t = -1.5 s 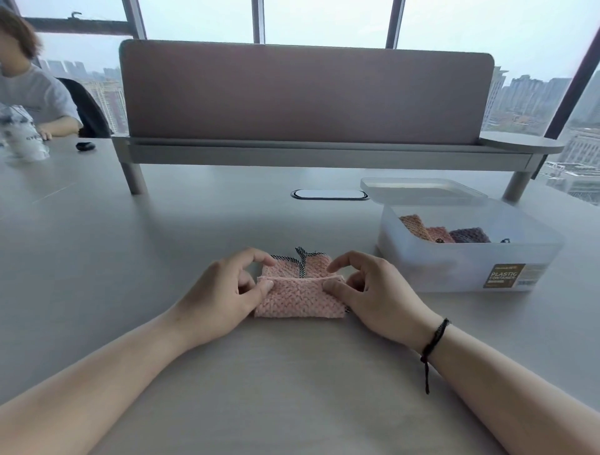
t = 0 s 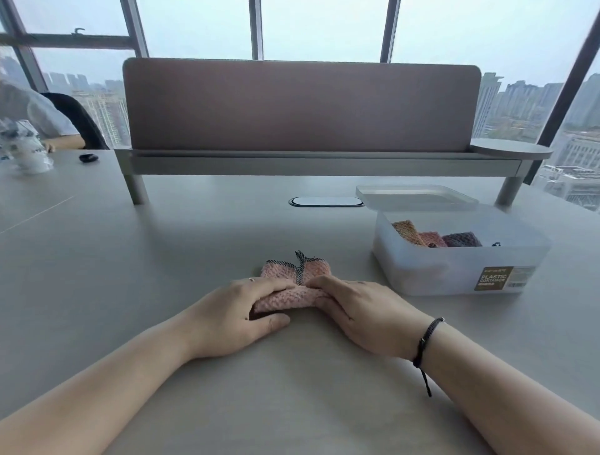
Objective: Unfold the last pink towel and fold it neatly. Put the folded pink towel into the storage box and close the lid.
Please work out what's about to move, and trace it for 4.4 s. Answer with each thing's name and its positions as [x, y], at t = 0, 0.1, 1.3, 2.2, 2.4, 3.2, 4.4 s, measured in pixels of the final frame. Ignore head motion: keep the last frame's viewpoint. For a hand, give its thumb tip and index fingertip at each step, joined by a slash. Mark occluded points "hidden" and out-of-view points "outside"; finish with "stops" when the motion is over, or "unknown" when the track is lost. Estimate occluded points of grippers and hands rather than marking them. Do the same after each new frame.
pink knitted towel: [294, 285] [294, 286] [298, 298] [383, 216] [464, 182] [455, 233] [331, 246]
translucent plastic storage box with lid: [457, 254] [457, 254] [457, 254] [457, 254] [457, 254] [457, 254] [333, 263]
left hand: [289, 317]/[299, 280] [283, 308]/[292, 282] [280, 290]/[259, 285] [369, 177]/[325, 168] [444, 147]/[424, 147] [456, 225]/[449, 222] [277, 204]/[270, 207]
right hand: [315, 296]/[306, 281] [317, 287]/[315, 278] [316, 299]/[334, 293] [396, 234]/[419, 236] [471, 199]/[497, 195] [464, 237]/[461, 246] [394, 229]/[393, 218]

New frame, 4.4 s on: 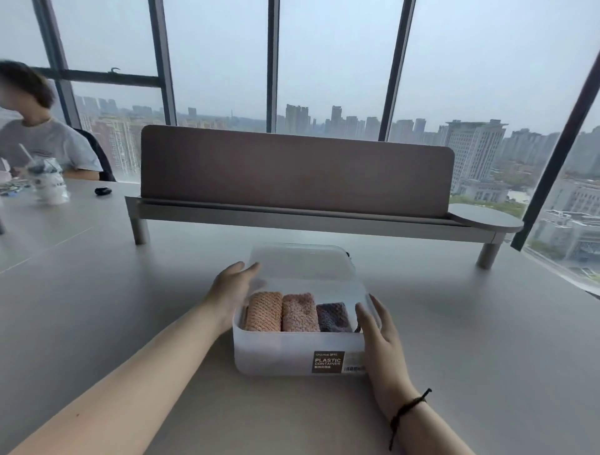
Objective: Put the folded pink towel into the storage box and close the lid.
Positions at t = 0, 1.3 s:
left hand: [259, 265]/[254, 264] [244, 267]/[268, 276]
right hand: [353, 306]/[359, 289] [365, 311]/[340, 303]

